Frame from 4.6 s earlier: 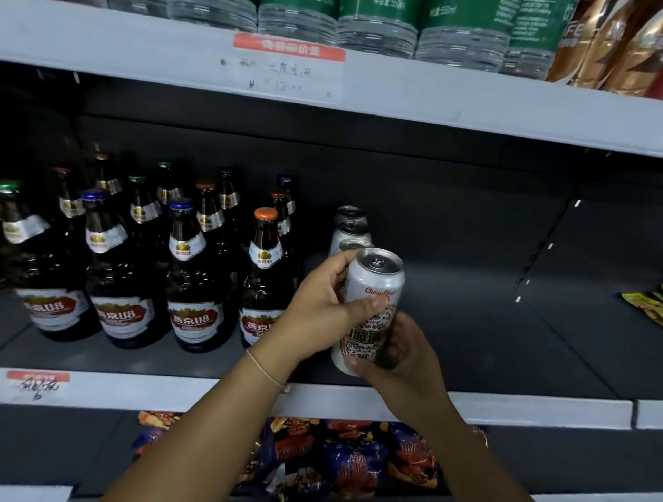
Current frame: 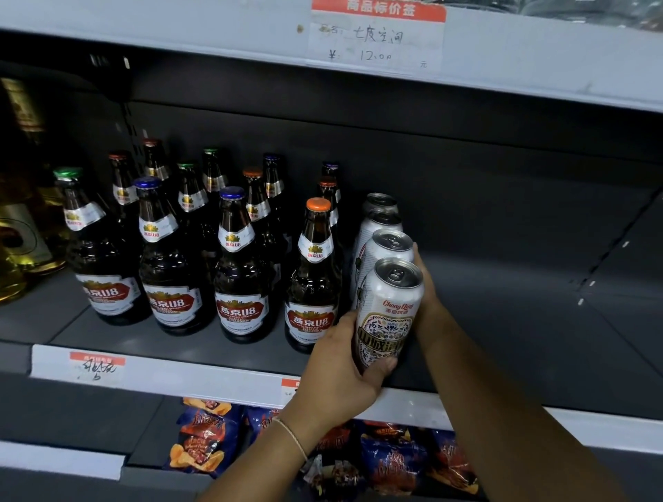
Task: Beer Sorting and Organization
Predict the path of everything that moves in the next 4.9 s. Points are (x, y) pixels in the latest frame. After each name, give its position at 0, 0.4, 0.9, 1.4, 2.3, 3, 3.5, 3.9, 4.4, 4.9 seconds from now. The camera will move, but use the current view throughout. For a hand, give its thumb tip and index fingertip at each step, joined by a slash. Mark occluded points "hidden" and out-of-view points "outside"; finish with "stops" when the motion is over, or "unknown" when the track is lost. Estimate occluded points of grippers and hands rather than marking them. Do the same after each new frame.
dark beer bottle with orange cap: (313, 285) (313, 285) (313, 285) (313, 285) (315, 287) (311, 283) (299, 284) stops
left hand: (395, 356)/(375, 310) (393, 358)/(372, 309) (394, 354)/(371, 309) (395, 358)/(371, 307) (260, 320)/(240, 329) (258, 315)/(212, 272) (242, 250)/(188, 195) (254, 255)/(216, 221) (253, 256)/(217, 222) (258, 261)/(216, 223)
right hand: (409, 245)/(380, 255) (405, 262)/(376, 276) (400, 273)/(369, 286) (409, 292)/(383, 289) (288, 346)/(341, 310) (282, 331)/(322, 300) (324, 189)/(335, 187) (326, 207)/(332, 197) (315, 210)/(326, 208) (317, 171)/(323, 177)

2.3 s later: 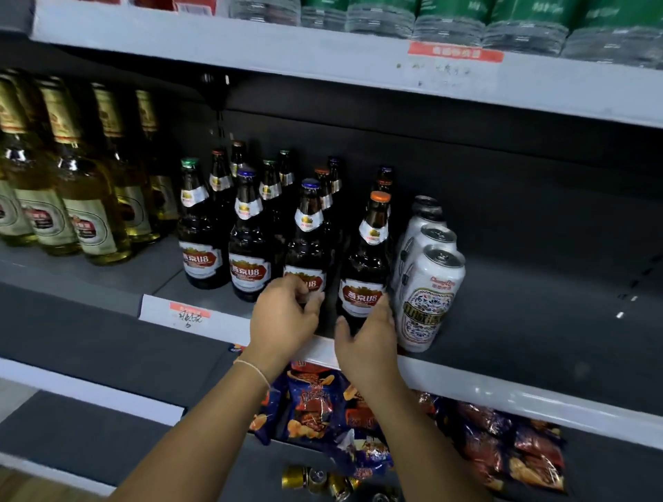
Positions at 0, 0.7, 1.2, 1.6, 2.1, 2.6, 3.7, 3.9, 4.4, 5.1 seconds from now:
left hand: (320, 291)/(304, 296) (318, 288)/(280, 251) (319, 227)/(281, 183) (322, 236)/(292, 207) (321, 237)/(293, 208) (324, 241)/(292, 209) (326, 245)/(295, 212) stops
right hand: (342, 316)/(387, 291) (335, 305)/(370, 283) (385, 185)/(393, 185) (381, 203)/(386, 195) (370, 206)/(379, 205) (374, 173)/(379, 178) (370, 180)/(373, 182) (369, 172)/(370, 173) (371, 169)/(369, 173) (360, 191)/(364, 192)

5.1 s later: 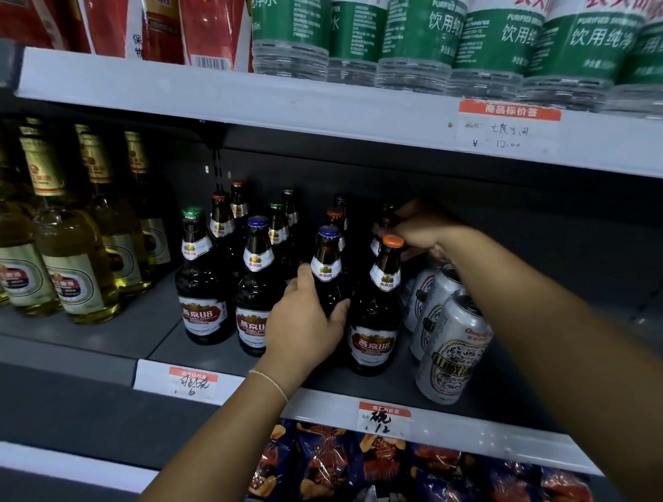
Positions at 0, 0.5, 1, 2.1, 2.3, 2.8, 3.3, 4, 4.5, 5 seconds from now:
left hand: (347, 296)/(307, 257) (343, 316)/(296, 266) (340, 330)/(295, 293) (281, 315)/(235, 282) (278, 316)/(233, 281) (221, 314)/(180, 283) (227, 320)/(201, 299) (155, 256)/(184, 263) (209, 241)/(236, 251) (219, 247)/(238, 255)
right hand: (374, 232)/(378, 232) (426, 205)/(427, 203) (348, 329)/(401, 296) (342, 342)/(392, 307) (341, 339)/(403, 306) (244, 335)/(283, 309) (242, 332)/(275, 317) stops

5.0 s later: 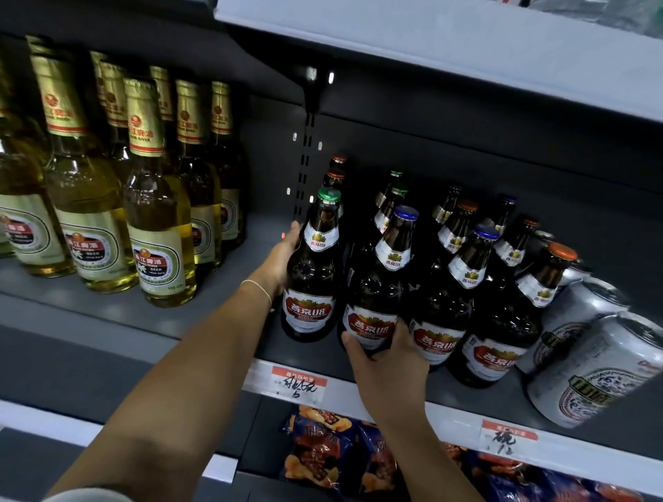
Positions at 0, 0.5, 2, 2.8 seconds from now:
left hand: (304, 228)/(320, 239) (296, 232)/(302, 231) (413, 362)/(415, 318) (408, 375)/(410, 319)
right hand: (348, 334)/(380, 315) (349, 335)/(380, 315) (425, 355)/(439, 366) (425, 354)/(434, 367)

